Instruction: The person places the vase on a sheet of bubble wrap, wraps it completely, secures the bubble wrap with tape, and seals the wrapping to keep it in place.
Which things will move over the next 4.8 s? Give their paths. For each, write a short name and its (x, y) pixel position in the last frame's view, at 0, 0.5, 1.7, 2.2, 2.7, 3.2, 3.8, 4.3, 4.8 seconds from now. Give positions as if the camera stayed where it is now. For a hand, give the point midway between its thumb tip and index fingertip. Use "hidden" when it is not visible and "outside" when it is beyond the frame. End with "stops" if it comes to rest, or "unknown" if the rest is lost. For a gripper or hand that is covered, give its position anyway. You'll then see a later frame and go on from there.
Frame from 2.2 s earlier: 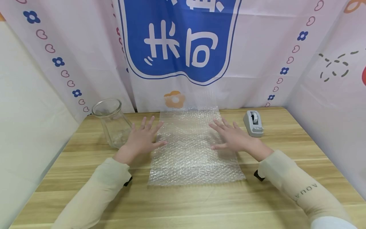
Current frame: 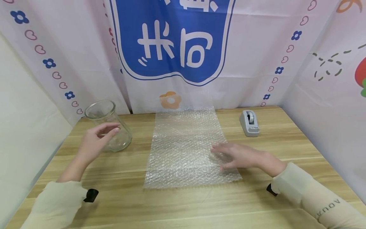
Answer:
clear glass vase: (110, 126) (110, 126) (110, 127) (111, 127) (110, 126) (111, 125) (117, 125) (124, 125) (131, 127)
left hand: (115, 127) (91, 125) (101, 114) (104, 113) (104, 113) (104, 111) (109, 110) (114, 110) (120, 112)
right hand: (210, 159) (212, 164) (214, 170) (214, 169) unknown

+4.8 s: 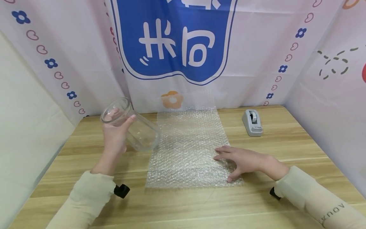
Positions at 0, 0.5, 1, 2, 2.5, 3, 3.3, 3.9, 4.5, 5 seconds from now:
clear glass vase: (133, 127) (141, 129) (153, 135) (171, 145) (178, 151) (186, 150) (190, 149) (194, 156) stops
left hand: (122, 112) (129, 114) (141, 118) (158, 133) (158, 131) (158, 136) (159, 141) (165, 158) (165, 160) (164, 157)
right hand: (216, 169) (214, 167) (206, 162) (191, 157) (190, 157) (197, 154) (203, 151) (209, 154) stops

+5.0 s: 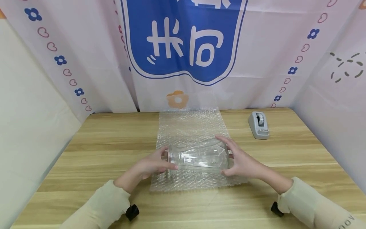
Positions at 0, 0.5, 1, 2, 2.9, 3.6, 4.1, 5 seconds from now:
left hand: (168, 156) (177, 151) (182, 154) (186, 154) (192, 160) (185, 155) stops
right hand: (213, 154) (213, 153) (207, 161) (210, 172) (207, 158) (207, 157) (203, 155) (203, 157)

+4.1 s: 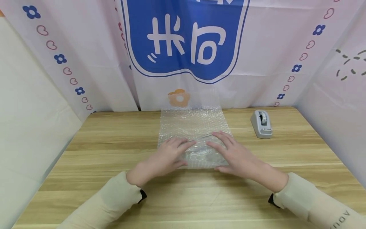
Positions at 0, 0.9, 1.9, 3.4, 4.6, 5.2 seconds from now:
left hand: (187, 153) (187, 155) (187, 151) (195, 147) (200, 145) (196, 144)
right hand: (205, 155) (205, 157) (205, 152) (205, 145) (206, 147) (202, 152)

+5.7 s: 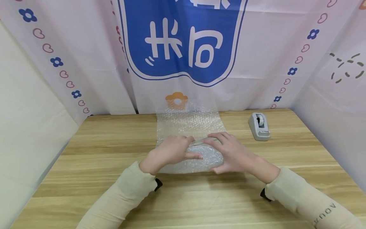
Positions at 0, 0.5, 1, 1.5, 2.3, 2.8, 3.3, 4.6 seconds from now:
right hand: (201, 155) (200, 151) (200, 148) (199, 147) (200, 153) (201, 153) (201, 151) (205, 150)

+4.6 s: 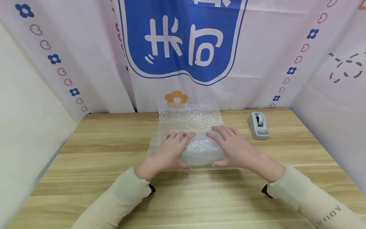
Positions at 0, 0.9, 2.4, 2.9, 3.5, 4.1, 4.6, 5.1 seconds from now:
left hand: (188, 151) (185, 145) (185, 141) (185, 138) stops
right hand: (205, 149) (205, 142) (204, 140) (204, 139) (205, 137) (201, 143) stops

